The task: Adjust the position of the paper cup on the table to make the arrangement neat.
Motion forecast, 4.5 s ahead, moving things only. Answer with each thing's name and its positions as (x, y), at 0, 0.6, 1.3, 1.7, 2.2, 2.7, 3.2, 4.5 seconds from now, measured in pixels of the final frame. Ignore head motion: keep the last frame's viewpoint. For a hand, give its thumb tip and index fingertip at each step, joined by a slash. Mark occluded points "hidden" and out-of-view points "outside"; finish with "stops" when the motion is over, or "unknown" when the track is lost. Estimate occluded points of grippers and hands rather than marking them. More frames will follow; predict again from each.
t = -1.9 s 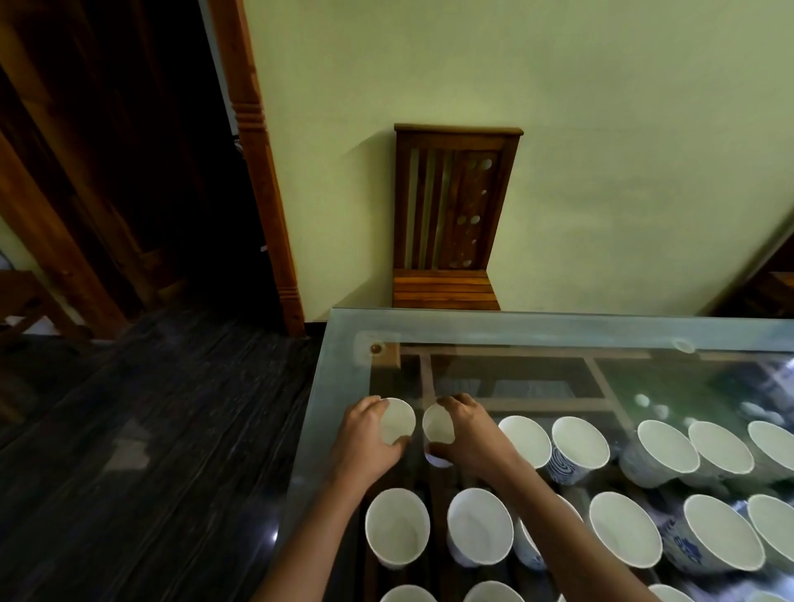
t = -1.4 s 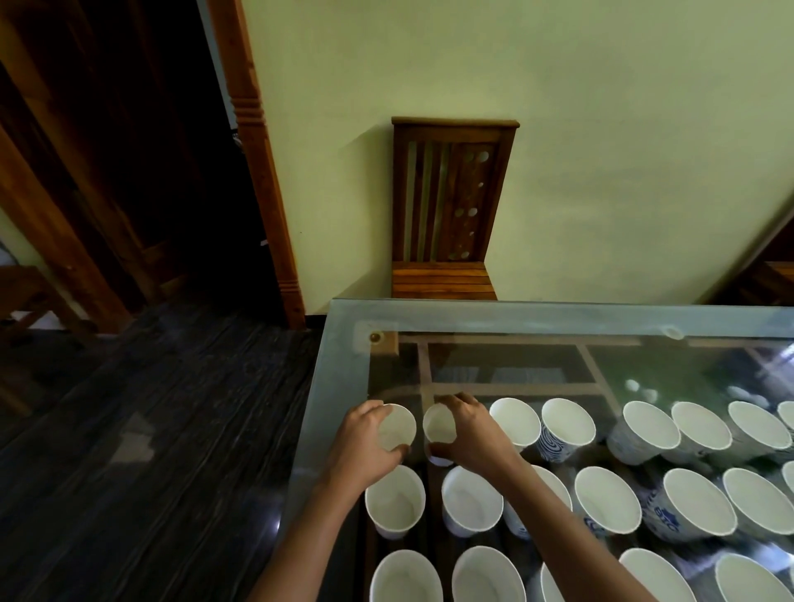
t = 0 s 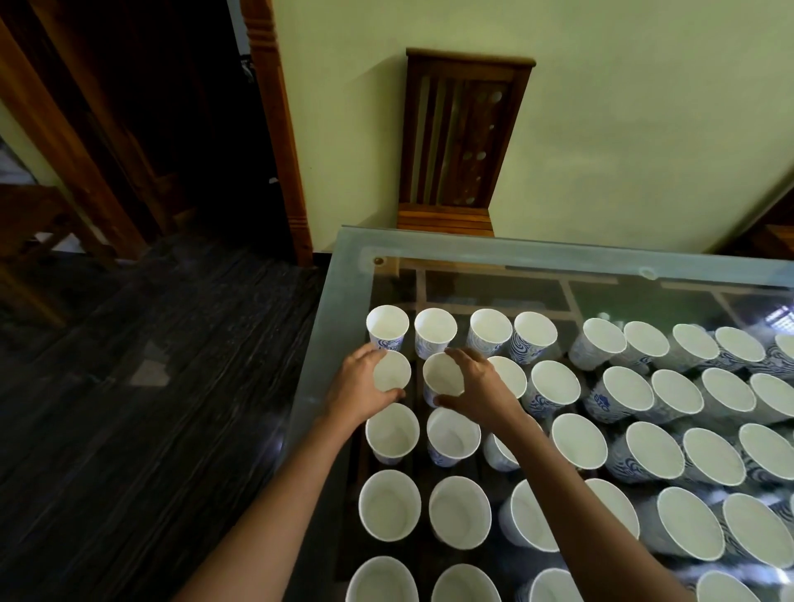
left hand: (403, 389)/(385, 345) (413, 451)/(389, 406) (399, 493)/(372, 445) (417, 530)/(385, 467) (414, 535)/(385, 470) (404, 590)/(372, 525) outside/(384, 549) outside
right hand: (433, 399)/(446, 344) (436, 459)/(447, 401) (447, 518)/(456, 452) (444, 546)/(457, 475) (442, 550)/(460, 473) outside/(467, 538) outside/(463, 557) outside

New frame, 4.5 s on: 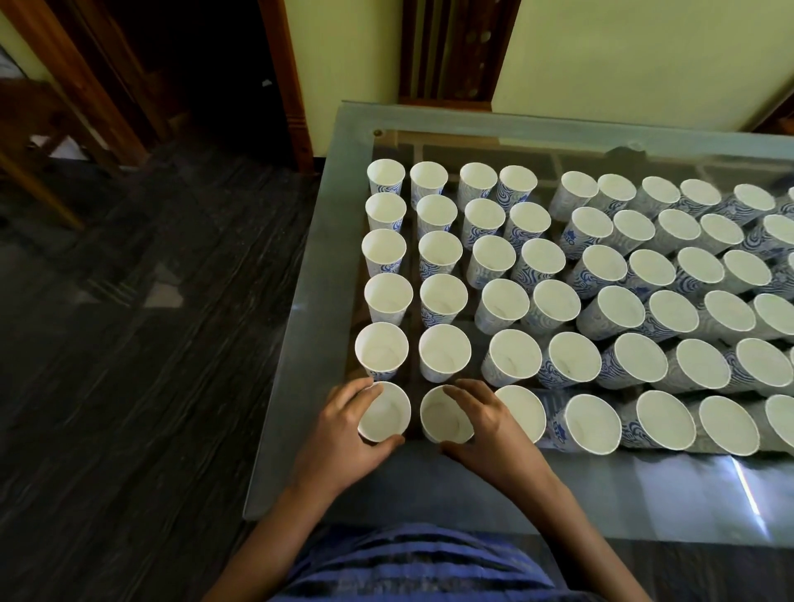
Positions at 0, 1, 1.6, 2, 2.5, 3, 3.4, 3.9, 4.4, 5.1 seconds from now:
left hand: (398, 444)/(379, 390) (418, 434)/(399, 384) (460, 440)/(451, 379) (473, 437)/(463, 378) (527, 443)/(524, 383) (527, 442)/(523, 384) (531, 385)/(520, 346) (530, 313)/(511, 272) (527, 317)/(509, 275) (512, 263)/(495, 231)
right hand: (440, 449)/(442, 385) (456, 445)/(465, 377) (497, 439)/(508, 381) (506, 447)/(516, 378) (570, 445)/(584, 383) (567, 441)/(580, 381) (571, 396)/(584, 350) (545, 314)/(560, 271) (547, 312)/(558, 274) (529, 270)/(541, 232)

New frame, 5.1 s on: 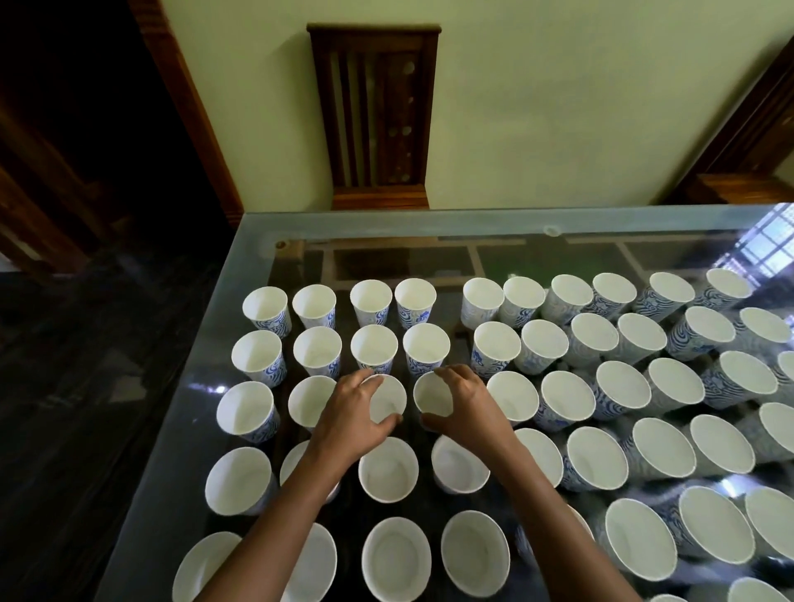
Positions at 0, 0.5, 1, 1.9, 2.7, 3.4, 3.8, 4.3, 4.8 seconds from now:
left hand: (400, 412)/(381, 369) (399, 395)/(382, 358) (395, 350)/(381, 317) (390, 298)/(377, 269) (386, 303)/(372, 275) (389, 339)/(377, 313) (388, 353)/(369, 320) (390, 354)/(372, 320) (402, 396)/(391, 365)
right hand: (419, 419)/(434, 365) (422, 400)/(439, 350) (409, 361)/(418, 314) (402, 308)/(409, 268) (406, 305)/(416, 270) (420, 350)/(431, 314) (418, 360)/(427, 318) (420, 361)/(428, 317) (446, 409)/(457, 369)

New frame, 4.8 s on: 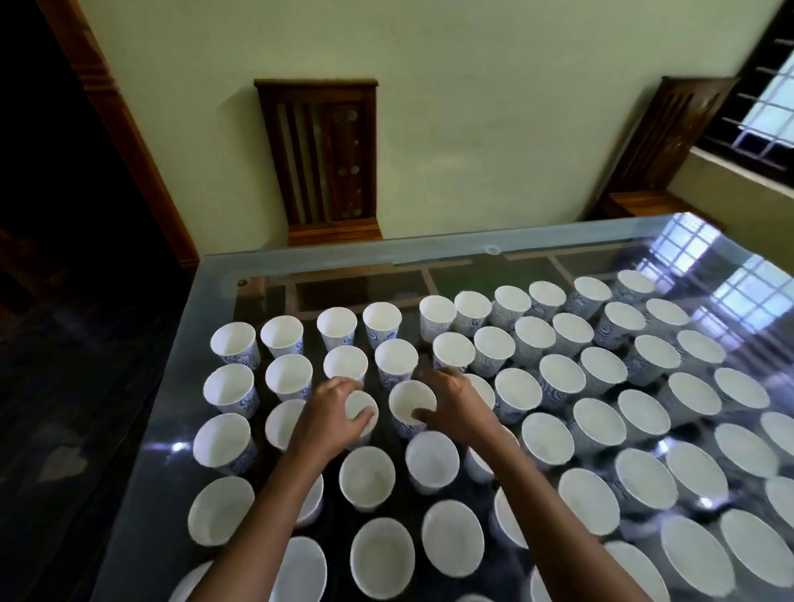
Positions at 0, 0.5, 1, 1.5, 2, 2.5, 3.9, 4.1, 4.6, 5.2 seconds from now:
left hand: (373, 405)/(361, 379) (482, 550)/(473, 504) (548, 534)/(523, 489) (529, 482)/(497, 446) (518, 451)/(488, 418) (515, 450)/(487, 418) (493, 391)/(460, 364) (478, 362)/(449, 338) (469, 351)/(444, 327) (453, 314)/(428, 293)
right hand: (414, 412)/(420, 376) (548, 558)/(557, 510) (628, 533)/(619, 479) (575, 485)/(560, 434) (542, 463)/(536, 414) (548, 464)/(536, 407) (505, 388)/(503, 351) (496, 362)/(493, 325) (487, 358)/(483, 319) (465, 320)/(462, 288)

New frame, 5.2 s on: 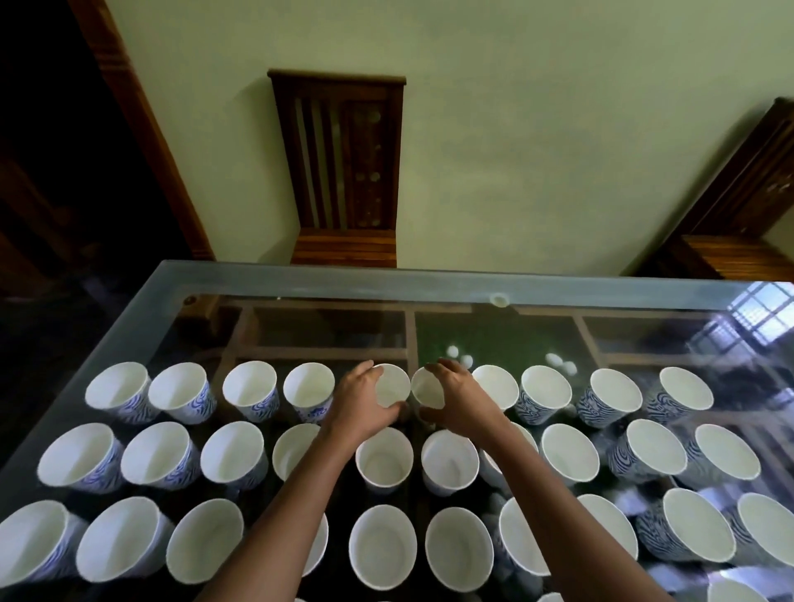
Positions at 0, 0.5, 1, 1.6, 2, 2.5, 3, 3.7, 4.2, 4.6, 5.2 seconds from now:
left hand: (403, 400)/(381, 361) (396, 401)/(376, 362) (400, 409)/(382, 373) (507, 477)/(488, 433) (536, 463)/(502, 414) (543, 471)/(510, 420) (530, 413)/(496, 375) (519, 398)/(489, 362) (530, 405)/(499, 369) (553, 525)/(518, 476) (570, 561)/(529, 497)
right hand: (416, 412)/(426, 361) (419, 407)/(427, 360) (436, 421)/(448, 373) (586, 510)/(593, 458) (569, 482)/(571, 421) (565, 478)/(564, 419) (554, 420)/(560, 372) (540, 411)/(546, 362) (553, 413)/(566, 360) (606, 543)/(605, 471) (606, 576)/(602, 498)

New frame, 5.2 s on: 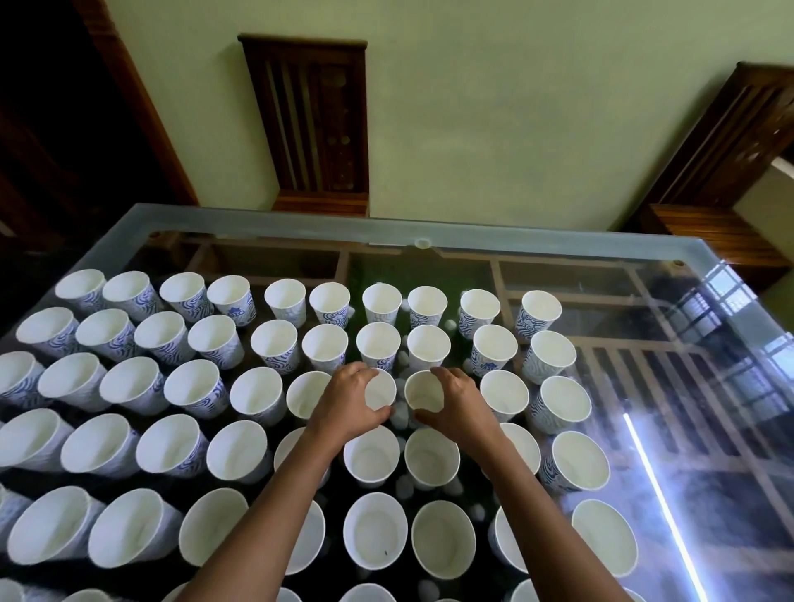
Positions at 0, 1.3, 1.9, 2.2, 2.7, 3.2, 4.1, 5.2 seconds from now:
left hand: (392, 405)/(376, 367) (393, 476)/(373, 429) (394, 535)/(373, 483) outside/(374, 551) outside/(366, 599) outside outside outside
right hand: (414, 414)/(430, 368) (420, 489)/(435, 428) (431, 557)/(451, 479) outside/(451, 537) outside/(442, 595) outside/(446, 595) outside/(536, 591) outside/(578, 596)

